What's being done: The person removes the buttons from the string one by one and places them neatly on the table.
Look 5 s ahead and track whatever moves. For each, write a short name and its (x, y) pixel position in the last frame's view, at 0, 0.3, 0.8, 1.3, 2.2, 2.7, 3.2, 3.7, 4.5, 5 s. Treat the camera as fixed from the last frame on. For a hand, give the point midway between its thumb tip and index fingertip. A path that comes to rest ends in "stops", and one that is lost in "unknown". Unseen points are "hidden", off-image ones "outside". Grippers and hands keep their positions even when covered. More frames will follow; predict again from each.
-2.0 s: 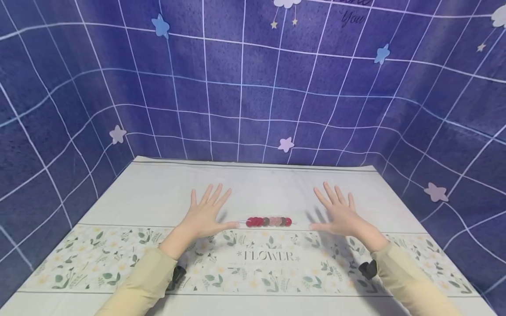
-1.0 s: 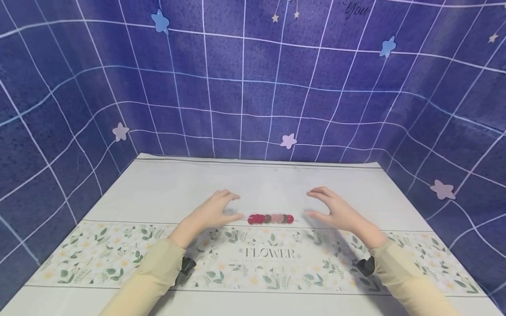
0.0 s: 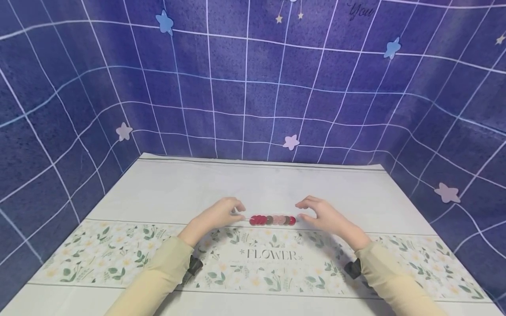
right hand: (293, 211) (291, 212) (290, 211) (286, 219) (284, 223) (284, 220) (285, 221) (286, 221) (292, 218) (294, 218)

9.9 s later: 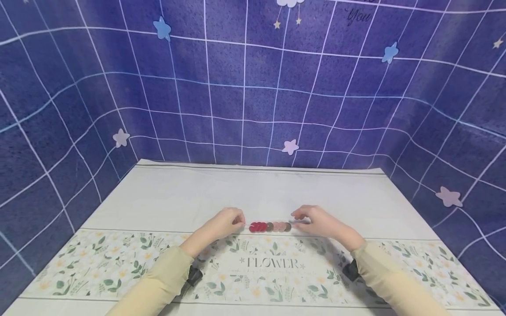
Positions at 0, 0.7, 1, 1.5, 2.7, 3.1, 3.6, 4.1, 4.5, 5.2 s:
dark brown button: (288, 226) (288, 225) (288, 225) (288, 226) (289, 226) (289, 226) (293, 225) (297, 223) (299, 221) (303, 222)
right hand: (289, 220) (281, 224) (280, 226) (278, 229) (280, 229) (282, 229) (286, 227) (291, 223) (293, 222) (296, 223)

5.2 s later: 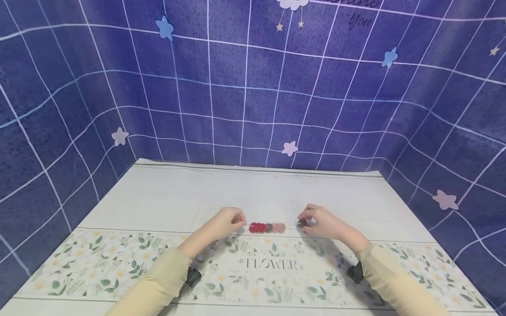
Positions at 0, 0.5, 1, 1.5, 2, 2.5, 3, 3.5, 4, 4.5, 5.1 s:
dark brown button: (302, 223) (303, 223) (307, 223) (311, 223) (314, 224) (316, 226) stops
right hand: (295, 224) (296, 224) (300, 224) (305, 224) (309, 224) stops

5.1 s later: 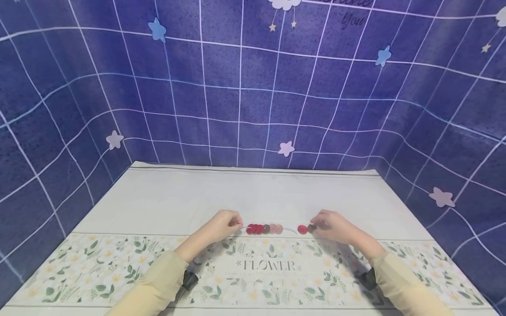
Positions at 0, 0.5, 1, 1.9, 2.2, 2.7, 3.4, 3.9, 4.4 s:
right hand: (307, 227) (304, 222) (298, 223) (284, 222) (281, 223) (276, 225) (270, 229) (269, 232) (269, 233)

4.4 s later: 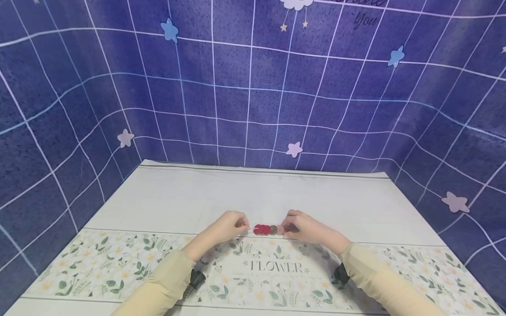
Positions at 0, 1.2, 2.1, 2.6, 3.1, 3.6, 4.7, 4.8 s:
pale pink button: (286, 228) (288, 228) (291, 228) (294, 227) (297, 227) (300, 226) (304, 227) (305, 228)
right hand: (277, 234) (281, 230) (285, 229) (288, 229) (291, 228) (293, 228) (298, 228) (299, 228)

